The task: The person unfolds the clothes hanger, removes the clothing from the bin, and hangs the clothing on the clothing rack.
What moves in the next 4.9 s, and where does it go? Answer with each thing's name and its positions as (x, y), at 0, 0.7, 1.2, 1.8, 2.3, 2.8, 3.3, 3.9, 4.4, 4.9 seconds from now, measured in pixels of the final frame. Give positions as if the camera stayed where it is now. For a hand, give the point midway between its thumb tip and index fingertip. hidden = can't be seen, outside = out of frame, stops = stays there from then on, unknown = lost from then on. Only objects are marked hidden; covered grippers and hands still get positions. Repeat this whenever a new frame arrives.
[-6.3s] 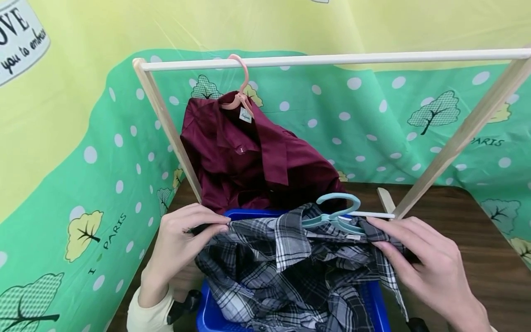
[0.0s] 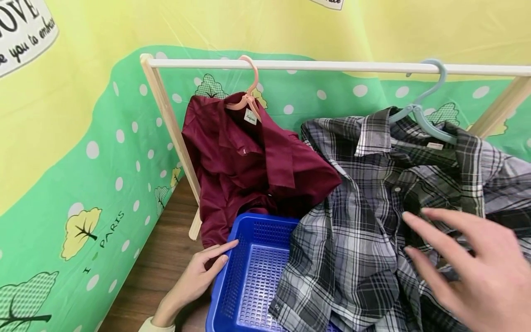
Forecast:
black and gray plaid shirt: (394, 217) (394, 217) (397, 216) (400, 216) (404, 210) (406, 205) (404, 207) (407, 206) (408, 204) (409, 202)
left hand: (239, 252) (239, 251) (239, 252) (235, 257) (235, 257) (235, 257) (236, 257) (235, 261) stops
right hand: (413, 239) (338, 309) (351, 302) (375, 265) (412, 248) (368, 284) (364, 284) (394, 255) (410, 233) (398, 251)

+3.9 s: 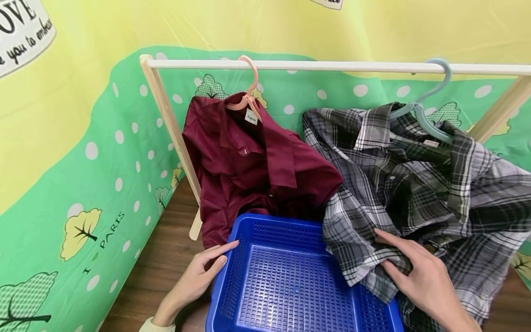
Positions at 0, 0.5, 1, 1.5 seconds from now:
right hand: (390, 249) (407, 228) (393, 246) unknown

